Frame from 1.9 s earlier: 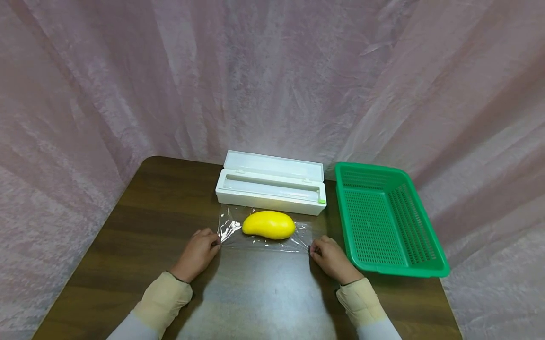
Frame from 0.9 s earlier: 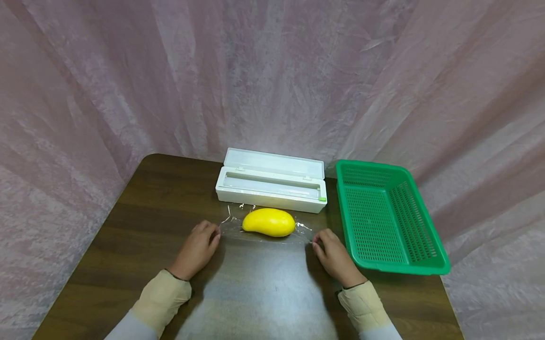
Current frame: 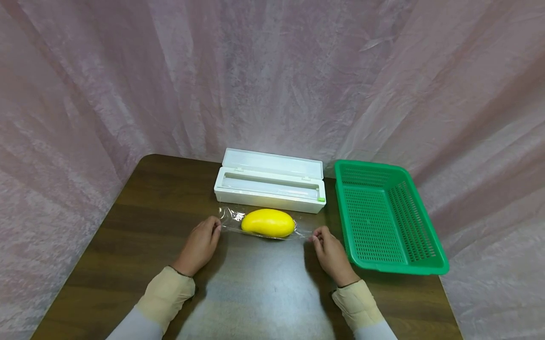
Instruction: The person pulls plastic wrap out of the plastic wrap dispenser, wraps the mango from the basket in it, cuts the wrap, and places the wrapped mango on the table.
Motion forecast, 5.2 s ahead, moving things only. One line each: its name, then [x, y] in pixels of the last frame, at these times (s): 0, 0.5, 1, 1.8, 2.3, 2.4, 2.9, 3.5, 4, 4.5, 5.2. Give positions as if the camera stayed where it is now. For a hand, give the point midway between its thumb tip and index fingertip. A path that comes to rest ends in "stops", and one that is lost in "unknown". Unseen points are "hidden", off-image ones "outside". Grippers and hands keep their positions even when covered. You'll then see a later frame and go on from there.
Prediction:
left hand: [219, 227] [220, 222] [218, 217] [220, 211] stops
right hand: [311, 236] [312, 232] [314, 228] [312, 224] [310, 223] [309, 223] [310, 223] [273, 223] [267, 221] stops

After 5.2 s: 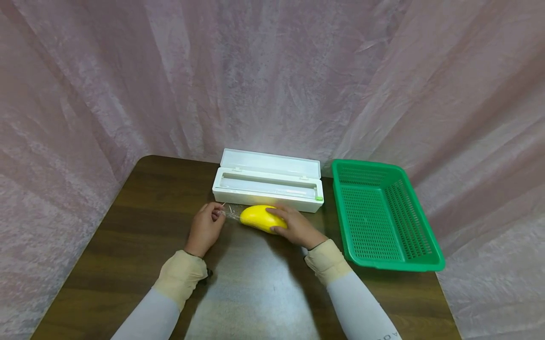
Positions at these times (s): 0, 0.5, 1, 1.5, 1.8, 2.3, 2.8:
left hand: [222, 211] [222, 207] [255, 229] [256, 228] [257, 224] [261, 219] [262, 214]
right hand: [267, 219] [267, 219] [268, 215] [268, 213] [268, 214] [270, 210] [270, 207]

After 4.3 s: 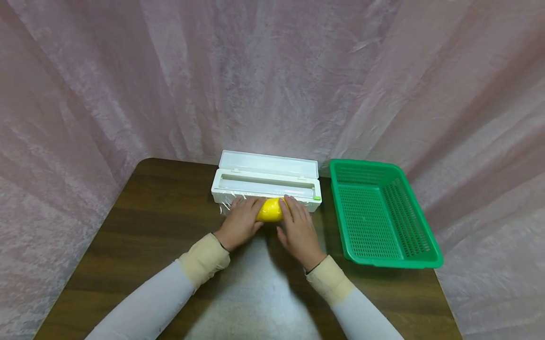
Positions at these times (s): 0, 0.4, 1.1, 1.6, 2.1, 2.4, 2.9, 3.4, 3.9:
yellow mango: [267, 210] [268, 207] [269, 207] [271, 206] [272, 203] [271, 202] [272, 199] [272, 196] [274, 191]
clear plastic wrap sheet: [267, 208] [267, 205] [268, 205] [270, 204] [271, 202] [271, 201] [271, 199] [271, 195] [273, 191]
left hand: [263, 210] [262, 207] [262, 202] [266, 208] [263, 203] [262, 201] [264, 200] [262, 196] [263, 191]
right hand: [277, 213] [276, 208] [277, 208] [277, 207] [277, 204] [278, 202] [277, 200] [278, 198] [280, 193]

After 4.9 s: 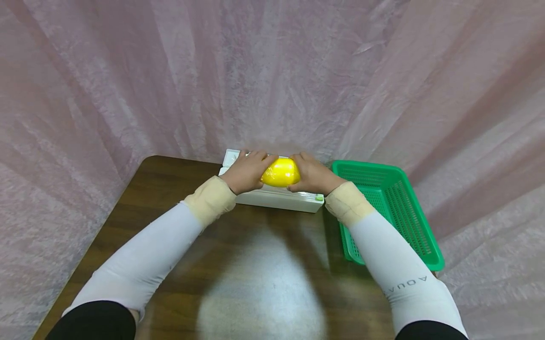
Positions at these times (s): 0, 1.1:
yellow mango: [279, 172] [282, 158]
clear plastic wrap sheet: [278, 174] [280, 163]
left hand: [268, 171] [267, 160]
right hand: [286, 174] [289, 161]

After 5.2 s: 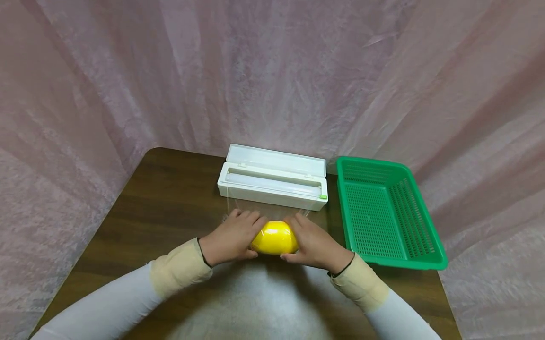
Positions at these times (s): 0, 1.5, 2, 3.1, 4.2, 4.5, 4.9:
yellow mango: [273, 237] [271, 236] [271, 233] [268, 230] [268, 224] [269, 221] [271, 218]
clear plastic wrap sheet: [273, 225] [271, 223] [271, 222] [268, 219] [269, 217] [269, 215] [271, 213]
left hand: [260, 238] [265, 234] [265, 231] [264, 228] [262, 227] [263, 223] [264, 220]
right hand: [279, 239] [282, 237] [294, 235] [268, 233] [269, 222] [269, 220] [270, 216]

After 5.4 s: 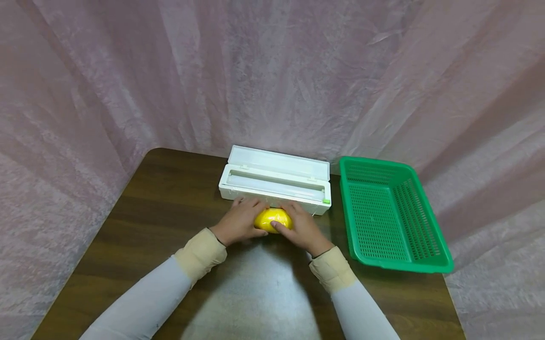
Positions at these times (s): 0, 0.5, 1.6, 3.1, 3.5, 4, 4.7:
yellow mango: [272, 220] [268, 214] [271, 206] [276, 198] [278, 195] [279, 192] [280, 188]
clear plastic wrap sheet: [272, 214] [269, 210] [271, 203] [276, 197] [278, 194] [279, 192] [280, 188]
left hand: [266, 220] [270, 213] [272, 207] [267, 198] [268, 196] [268, 192] [266, 188]
right hand: [272, 213] [269, 220] [278, 209] [282, 197] [284, 197] [287, 194] [288, 190]

